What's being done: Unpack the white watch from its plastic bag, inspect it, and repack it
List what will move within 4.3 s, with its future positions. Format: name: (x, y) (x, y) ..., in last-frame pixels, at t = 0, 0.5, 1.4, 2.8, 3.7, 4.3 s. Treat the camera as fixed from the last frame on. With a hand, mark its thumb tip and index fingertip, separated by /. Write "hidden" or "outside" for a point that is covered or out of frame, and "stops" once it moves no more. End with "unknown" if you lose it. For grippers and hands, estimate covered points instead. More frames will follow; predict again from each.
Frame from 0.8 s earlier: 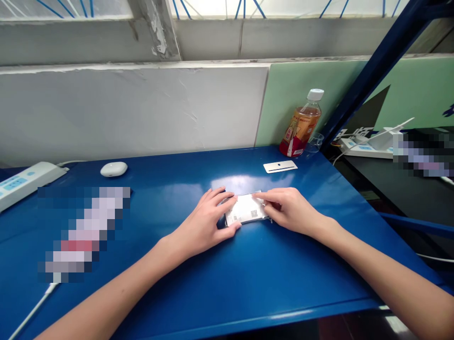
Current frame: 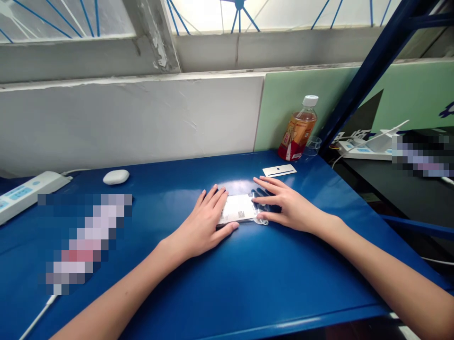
white wristwatch: hidden hidden (264, 206) (296, 183) (259, 182) (248, 182)
left hand: (238, 224)/(231, 193) (238, 223)/(234, 198) (238, 226)/(231, 195) (239, 222)/(240, 198) (241, 221)/(238, 196) (248, 210)/(250, 209)
right hand: (259, 217)/(252, 202) (258, 213)/(250, 205) (262, 217)/(253, 203) (300, 159)/(291, 176) (252, 150)/(248, 166) (255, 164)/(239, 167)

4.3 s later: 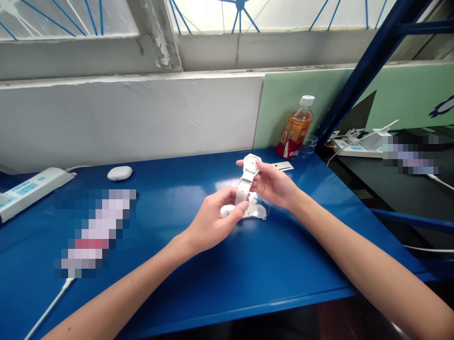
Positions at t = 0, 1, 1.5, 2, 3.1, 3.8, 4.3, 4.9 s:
white wristwatch: (248, 177) (250, 184) (251, 184) (250, 184) (250, 184) (254, 183) stops
left hand: (248, 202)/(250, 202) (259, 199)/(270, 213) (257, 199)/(271, 215) (257, 202)/(271, 218) (255, 204)/(266, 216) (262, 203)/(271, 214) (269, 210)/(279, 223) (270, 212)/(278, 220)
right hand: (255, 160)/(239, 163) (250, 162)/(231, 161) (247, 168)/(228, 175) (253, 160)/(228, 170) (255, 166)/(229, 171) (250, 169)/(238, 171) (247, 172)/(231, 169) (248, 170)/(232, 168)

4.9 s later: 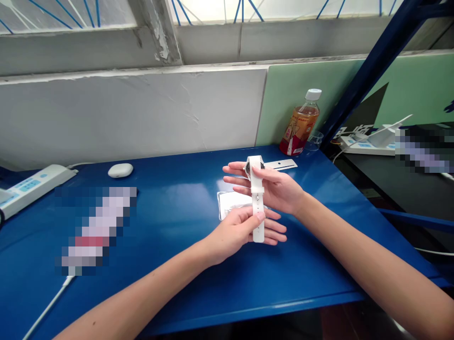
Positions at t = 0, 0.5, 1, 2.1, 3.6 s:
white wristwatch: (257, 184) (259, 170) (249, 184) (255, 188) (238, 176)
left hand: (273, 212)/(281, 220) (233, 181)/(260, 191) (262, 200)/(263, 199) (263, 198)/(269, 215) (241, 190)/(246, 193)
right hand: (249, 168)/(233, 166) (269, 147)/(254, 147) (247, 172)/(241, 175) (268, 149)/(234, 161) (262, 160)/(249, 161)

